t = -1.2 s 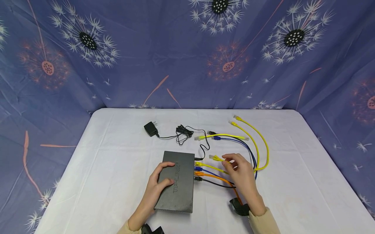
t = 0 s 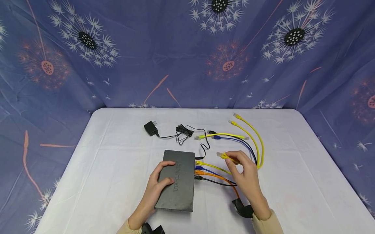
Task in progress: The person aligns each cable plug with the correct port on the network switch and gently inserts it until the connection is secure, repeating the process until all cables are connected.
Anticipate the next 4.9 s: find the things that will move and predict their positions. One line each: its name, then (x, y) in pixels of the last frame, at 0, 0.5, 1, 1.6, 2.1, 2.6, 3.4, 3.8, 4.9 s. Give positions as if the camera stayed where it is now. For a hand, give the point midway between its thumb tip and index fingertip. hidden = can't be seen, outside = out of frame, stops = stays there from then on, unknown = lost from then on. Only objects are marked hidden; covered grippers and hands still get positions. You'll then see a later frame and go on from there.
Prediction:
long yellow ethernet cable: (262, 159) (260, 162) (259, 165) (259, 167) (259, 168) (260, 168) (259, 166) (259, 167) (257, 168)
right hand: (229, 158) (222, 166) (216, 176) (211, 181) (208, 183) (206, 182) (205, 178) (205, 178) (203, 181)

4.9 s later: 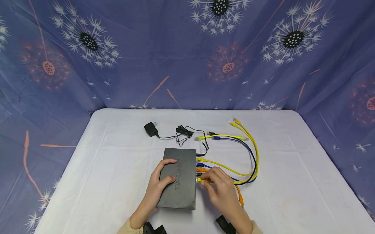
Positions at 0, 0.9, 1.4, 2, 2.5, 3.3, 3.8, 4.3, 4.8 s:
right hand: (204, 182) (214, 169) (222, 158) (230, 146) (232, 137) (229, 133) stops

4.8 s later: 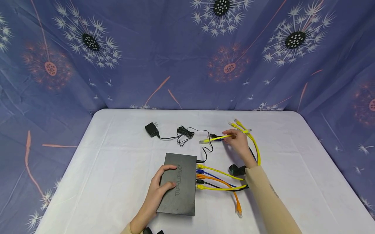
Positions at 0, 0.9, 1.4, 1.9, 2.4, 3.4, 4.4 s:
short bright yellow ethernet cable: (226, 136) (242, 133) (248, 132) (245, 135) (240, 139) (231, 141) (253, 144)
right hand: (228, 136) (237, 133) (244, 130) (243, 134) (238, 138) (239, 137) (233, 149)

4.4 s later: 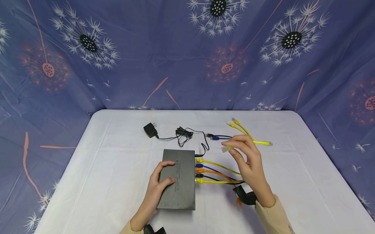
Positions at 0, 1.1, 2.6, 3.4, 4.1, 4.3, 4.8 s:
short bright yellow ethernet cable: (249, 143) (250, 169) (245, 183) (243, 187) stops
right hand: (230, 148) (218, 166) (210, 184) (209, 185) (208, 188) stops

